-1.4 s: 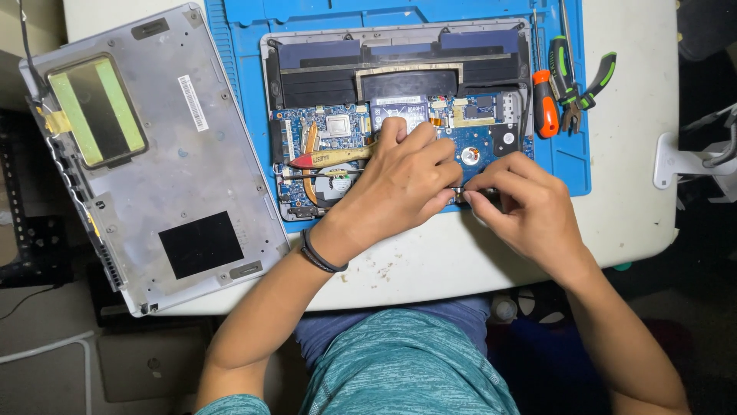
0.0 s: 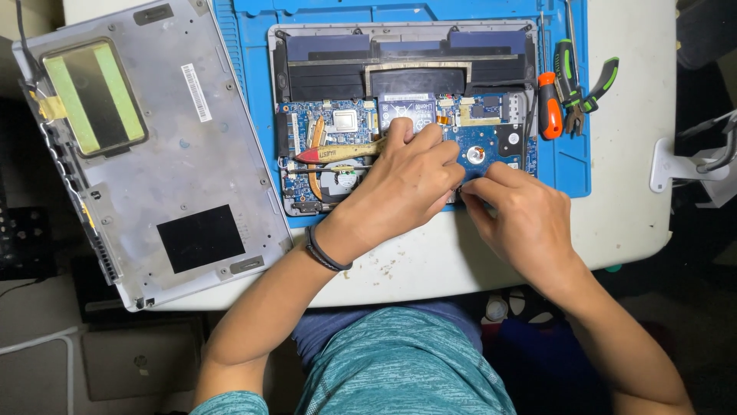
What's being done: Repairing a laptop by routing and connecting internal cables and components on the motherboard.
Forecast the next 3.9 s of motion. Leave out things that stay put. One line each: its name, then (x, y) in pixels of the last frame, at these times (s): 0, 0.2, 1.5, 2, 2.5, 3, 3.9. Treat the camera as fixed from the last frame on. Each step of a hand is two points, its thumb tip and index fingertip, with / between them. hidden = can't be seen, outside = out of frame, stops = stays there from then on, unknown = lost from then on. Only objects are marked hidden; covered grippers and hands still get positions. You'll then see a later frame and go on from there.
right hand: (472, 197)/(470, 196) (475, 195)/(469, 195) (475, 192)/(471, 187) (482, 192)/(476, 191) (484, 188)/(484, 186) (487, 184)/(483, 180) (479, 195)/(476, 188)

